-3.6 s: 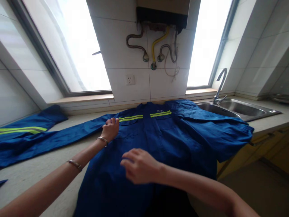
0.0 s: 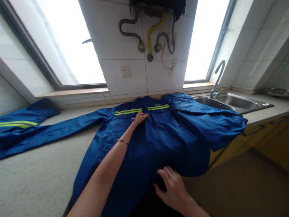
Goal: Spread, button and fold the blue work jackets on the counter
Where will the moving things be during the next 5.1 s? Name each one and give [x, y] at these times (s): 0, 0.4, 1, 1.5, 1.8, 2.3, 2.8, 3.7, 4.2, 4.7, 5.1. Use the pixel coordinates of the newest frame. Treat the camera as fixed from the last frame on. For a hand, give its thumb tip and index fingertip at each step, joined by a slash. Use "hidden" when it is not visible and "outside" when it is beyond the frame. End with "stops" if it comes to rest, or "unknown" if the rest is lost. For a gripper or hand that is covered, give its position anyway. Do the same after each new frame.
left hand: [148, 114]/[145, 119] [147, 113]/[146, 120] [154, 125]/[147, 131] [157, 125]/[152, 131] [159, 122]/[156, 126] [160, 119]/[158, 122] [160, 119]/[158, 122] [156, 207]/[160, 203] [152, 207]/[159, 182] [147, 157]/[147, 159] [154, 163]/[162, 160]
right hand: [156, 185]/[153, 177] [159, 185]/[161, 181] [150, 160]/[151, 158] [159, 148]/[160, 153] [167, 154]/[168, 154] [170, 151]/[170, 147] [187, 182]/[183, 185] [194, 169]/[189, 167] [190, 182]/[188, 151] [188, 177]/[191, 170] [186, 173]/[187, 170]

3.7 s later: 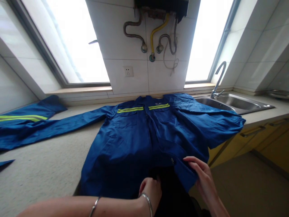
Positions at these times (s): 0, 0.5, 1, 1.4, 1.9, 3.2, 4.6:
left hand: [155, 196]/[158, 193] [151, 194]/[158, 173] [147, 148]/[147, 150] [153, 153]/[160, 151] [153, 149]/[163, 147] [157, 152]/[162, 155] [160, 156]/[162, 157]
right hand: [189, 161]/[185, 160] [185, 171]/[185, 145] [184, 168]/[186, 163] [182, 163]/[182, 161] [176, 157]/[172, 150] [177, 156]/[171, 151] [176, 158]/[171, 153]

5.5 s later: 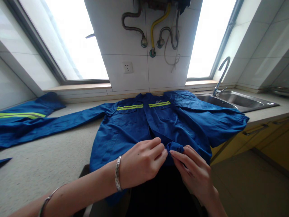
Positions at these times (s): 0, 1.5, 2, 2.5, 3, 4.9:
left hand: [163, 157]/[164, 156] [167, 164]/[166, 162] [165, 165]/[168, 155] [166, 180]/[172, 164] [175, 177]/[173, 173] [145, 101]/[146, 105]
right hand: [177, 159]/[171, 153] [176, 159]/[170, 154] [179, 158]/[173, 155] [179, 160]/[173, 157] [179, 175]/[180, 175] unknown

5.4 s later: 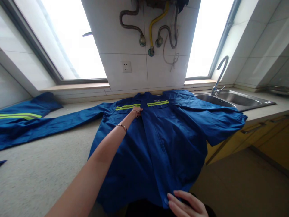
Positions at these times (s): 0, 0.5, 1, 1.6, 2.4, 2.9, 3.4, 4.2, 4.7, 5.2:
blue work jacket with yellow reflective stripes: [151, 136] [151, 137] [150, 131] [147, 130] [148, 129] [149, 128] [149, 128] [150, 124] [149, 127] [149, 128]

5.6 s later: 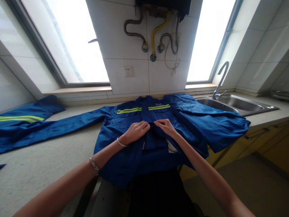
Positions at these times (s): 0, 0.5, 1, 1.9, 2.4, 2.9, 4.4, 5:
blue work jacket with yellow reflective stripes: [151, 133] [151, 133] [151, 133] [149, 131] [150, 136] [149, 135] [146, 136] [146, 136]
left hand: [146, 128]/[149, 127] [147, 126]/[148, 125] [150, 126]/[153, 125] [142, 144]/[147, 140] [147, 149]/[151, 148] [141, 128]/[140, 121] [142, 108]/[141, 108] [140, 105]/[141, 105]
right hand: [154, 123]/[153, 123] [154, 125]/[150, 124] [154, 128]/[152, 125] [160, 143]/[154, 140] [159, 203]/[155, 201] [137, 116]/[133, 115] [146, 105]/[146, 103] [144, 105]/[143, 103]

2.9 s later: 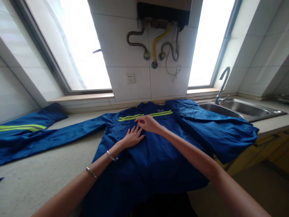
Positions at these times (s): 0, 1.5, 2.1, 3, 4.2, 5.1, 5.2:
left hand: [144, 136]/[143, 128] [144, 114]/[143, 115] [143, 111]/[143, 111] [142, 111]/[142, 109] [145, 112]/[145, 110] stops
right hand: [140, 124]/[135, 123] [148, 111]/[148, 109] [146, 111]/[145, 109] stops

